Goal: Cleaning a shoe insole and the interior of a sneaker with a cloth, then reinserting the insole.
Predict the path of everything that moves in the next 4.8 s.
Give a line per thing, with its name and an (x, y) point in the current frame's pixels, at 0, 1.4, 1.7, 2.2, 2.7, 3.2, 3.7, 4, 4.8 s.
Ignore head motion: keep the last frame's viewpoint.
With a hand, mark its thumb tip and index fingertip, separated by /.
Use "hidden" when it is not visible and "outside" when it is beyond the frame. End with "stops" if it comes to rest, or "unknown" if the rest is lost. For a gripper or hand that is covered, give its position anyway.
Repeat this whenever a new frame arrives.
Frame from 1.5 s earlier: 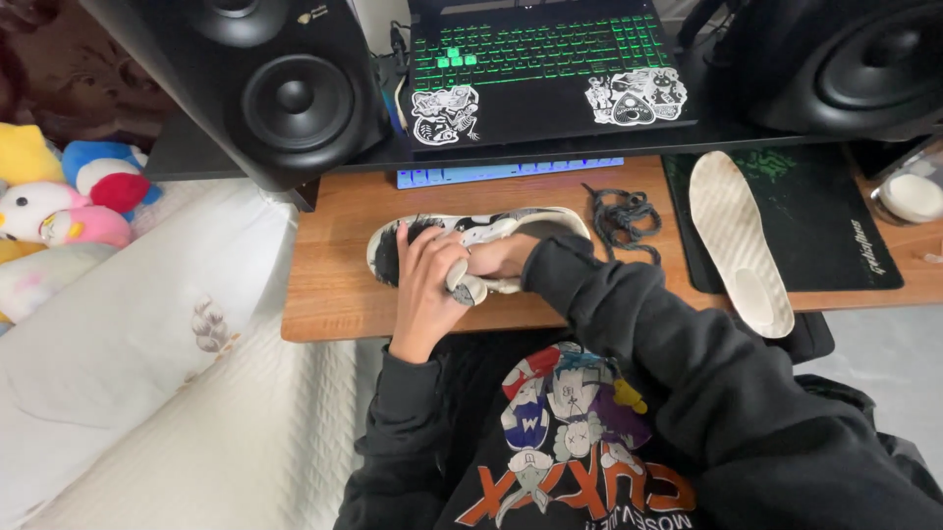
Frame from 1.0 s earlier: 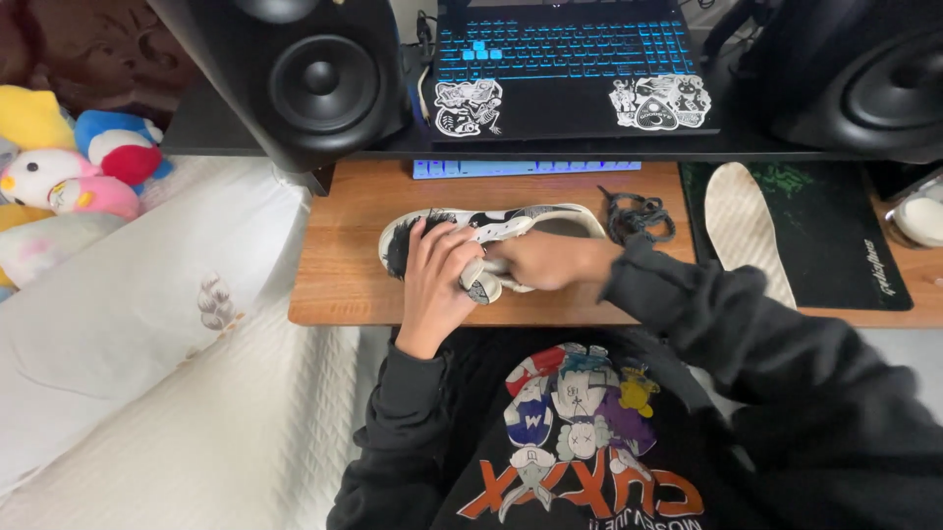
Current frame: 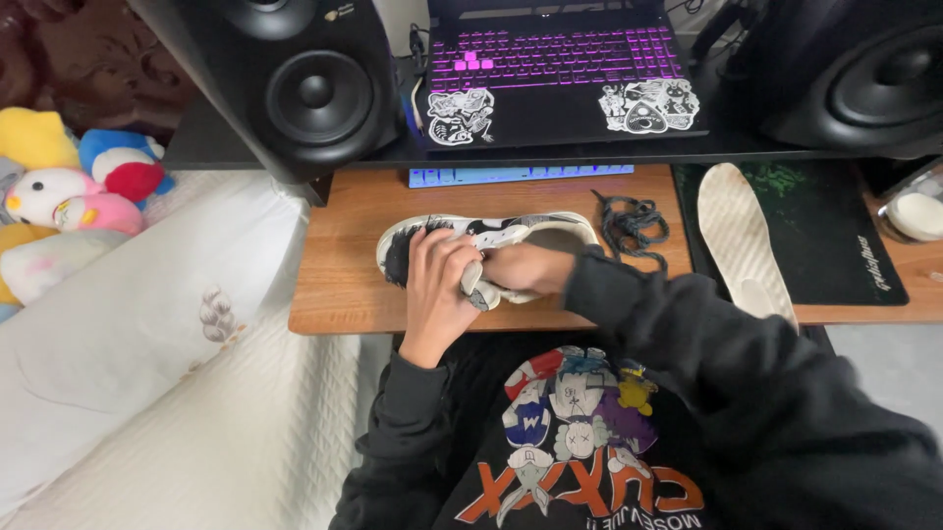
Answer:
black and white sneaker: (488, 250) (493, 244) (494, 248) (499, 275) (497, 275) (496, 280) stops
white cloth: hidden (550, 247) (530, 230) hidden hidden hidden hidden hidden hidden
left hand: (480, 274)/(478, 257) (494, 265)/(464, 232) (495, 280)/(466, 236) (494, 307)/(470, 248) (496, 306)/(473, 246) (495, 309)/(469, 247) (499, 311)/(467, 242) (500, 312)/(474, 243) (502, 312)/(460, 234)
right hand: (489, 268)/(481, 271) (578, 244)/(577, 253) (563, 236)/(563, 243) (518, 257)/(538, 262) (528, 249)/(541, 262) (527, 263)/(515, 247) (513, 244)/(482, 251) (542, 253)/(535, 263) (514, 251)/(494, 251)

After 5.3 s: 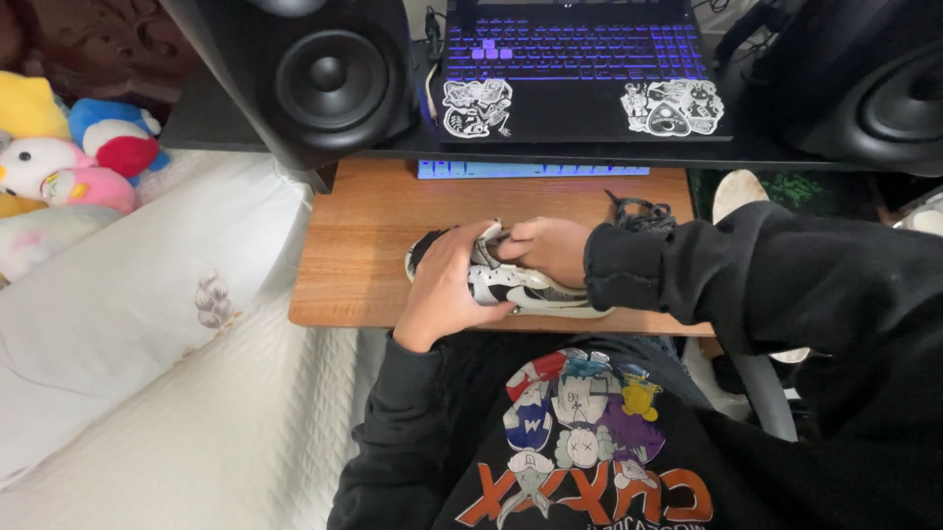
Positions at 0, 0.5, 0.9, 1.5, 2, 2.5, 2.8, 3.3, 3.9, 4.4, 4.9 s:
right hand: (533, 254)/(521, 251) (496, 259)/(491, 263) (496, 256)/(477, 254) (502, 257)/(478, 260) (498, 256)/(493, 259) (538, 273)/(528, 276) (525, 273)/(505, 275) (490, 253)/(492, 246) (504, 270)/(496, 274) (491, 253)/(491, 253) (499, 260)/(498, 262)

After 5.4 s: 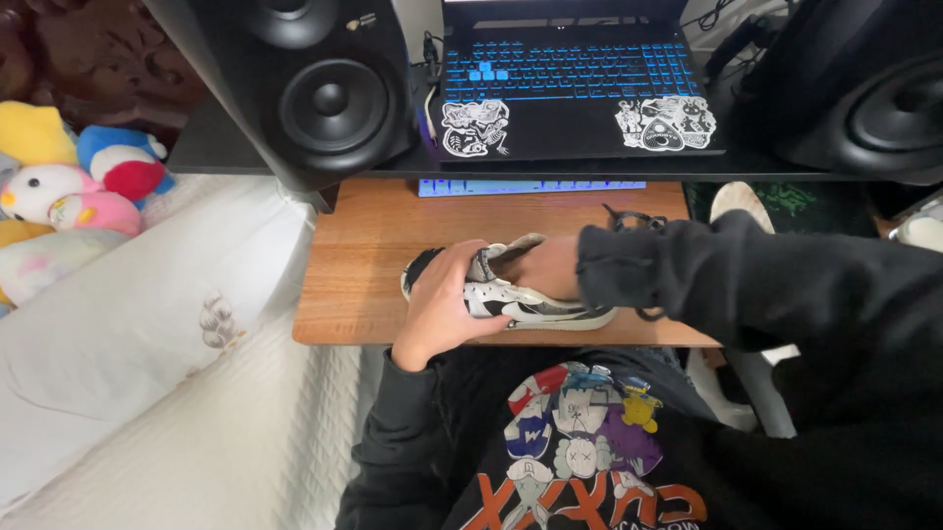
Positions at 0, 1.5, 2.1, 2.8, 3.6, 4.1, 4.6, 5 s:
right hand: (514, 297)/(525, 298) (509, 269)/(506, 267) (548, 295)/(552, 296) (498, 288)/(490, 283) (498, 282)/(475, 285) (498, 282)/(483, 269) (506, 278)/(498, 260) (505, 278)/(501, 285)

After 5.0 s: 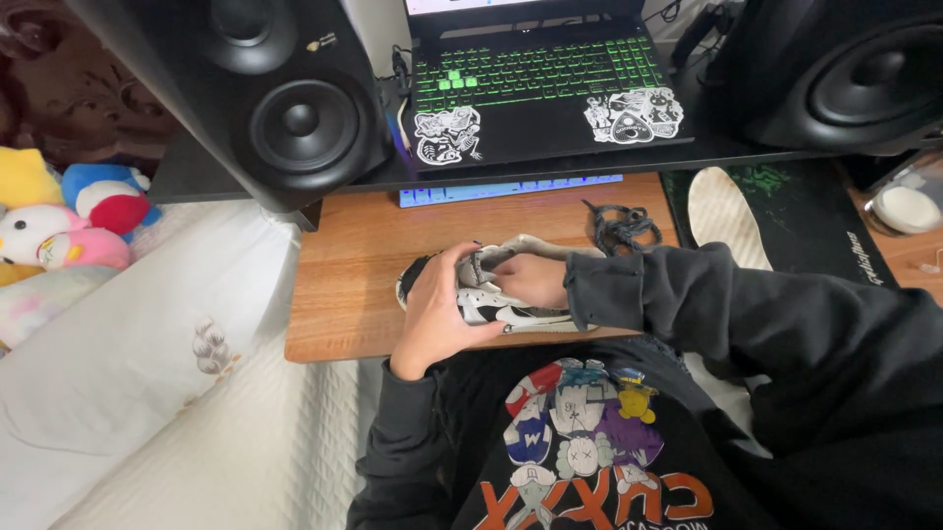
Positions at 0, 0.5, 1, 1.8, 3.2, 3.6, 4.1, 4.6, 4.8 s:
white cloth: hidden hidden hidden (547, 214) (493, 263) (491, 251) (526, 292) hidden hidden
left hand: (504, 331)/(475, 248) (512, 332)/(476, 252) (513, 332)/(475, 257) (514, 325)/(481, 251) (503, 292)/(472, 255) (500, 287)/(471, 256) (491, 284)/(475, 256) (493, 289)/(488, 267) (493, 291)/(485, 269)
right hand: (488, 282)/(487, 289) (472, 276)/(467, 278) (486, 283)/(474, 276) (566, 195)/(545, 180) (488, 266)/(493, 277) (482, 238)/(480, 245) (528, 283)/(526, 282) (541, 292)/(546, 287) (540, 285)/(539, 282)

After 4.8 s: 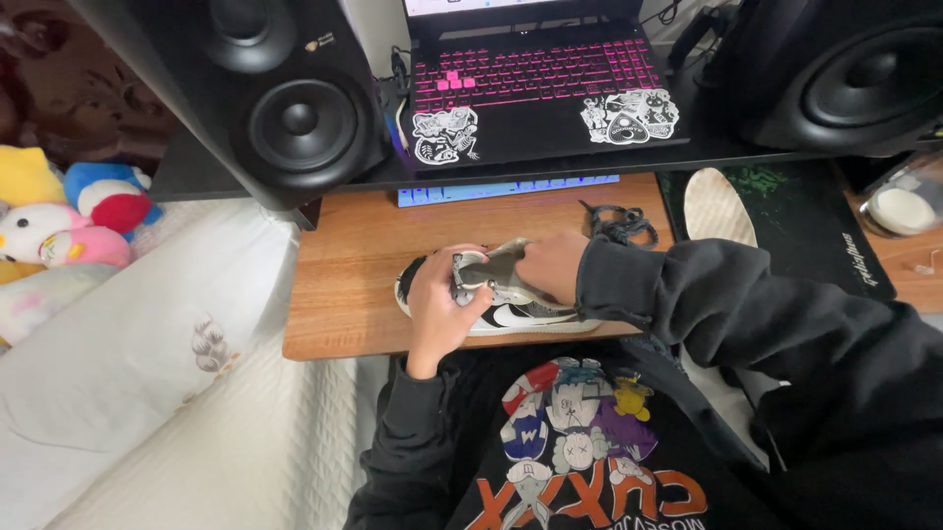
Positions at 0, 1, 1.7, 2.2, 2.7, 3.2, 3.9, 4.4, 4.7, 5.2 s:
left hand: (490, 286)/(483, 264) (508, 322)/(480, 265) (518, 329)/(488, 266) stops
right hand: (538, 282)/(538, 279) (529, 303)/(529, 308) (479, 290)/(469, 286) (502, 306)/(492, 298) (569, 302)/(579, 300) (547, 294)/(531, 304) (488, 297)/(475, 299) (491, 305)/(480, 305) (533, 306)/(531, 306) (589, 296)/(556, 285)

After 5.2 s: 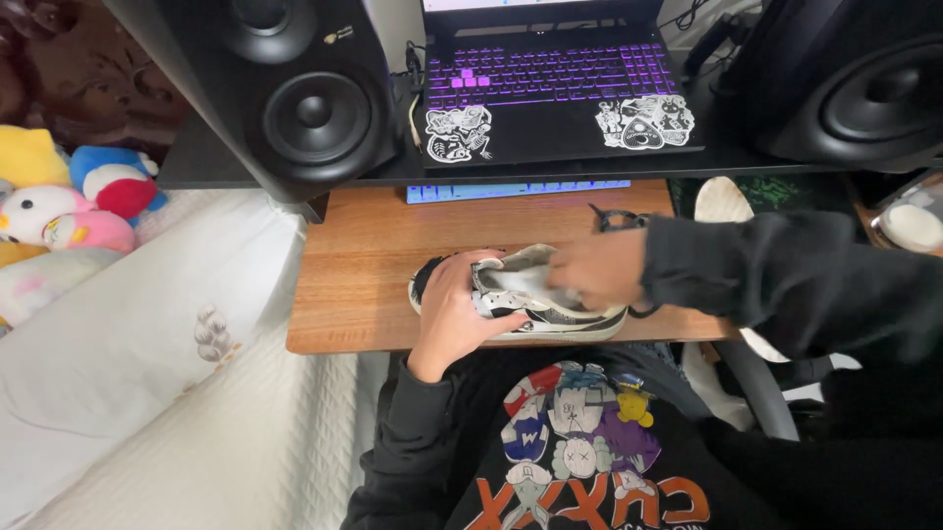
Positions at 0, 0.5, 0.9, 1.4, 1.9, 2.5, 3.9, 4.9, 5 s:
white cloth: (530, 283) (678, 228) (793, 205) (817, 253) (859, 240) (813, 246) stops
beige insole: (722, 203) (722, 203) (722, 203) (722, 203) (722, 203) (740, 265) (661, 289) (609, 277) (605, 281)
left hand: (523, 323)/(496, 266) (521, 314)/(493, 261) (525, 316)/(496, 265) (522, 312)/(496, 265) (526, 316)/(499, 267) (521, 312)/(496, 262) (505, 292)/(497, 263) (513, 296)/(496, 267) (513, 295)/(496, 267)
right hand: (596, 299)/(563, 287) (709, 166)/(713, 151) (775, 172)/(810, 151) (827, 238)/(861, 232) (782, 249)/(790, 221) (717, 284)/(770, 224) (667, 306)/(653, 237) (662, 303)/(632, 223) (656, 301)/(648, 229)

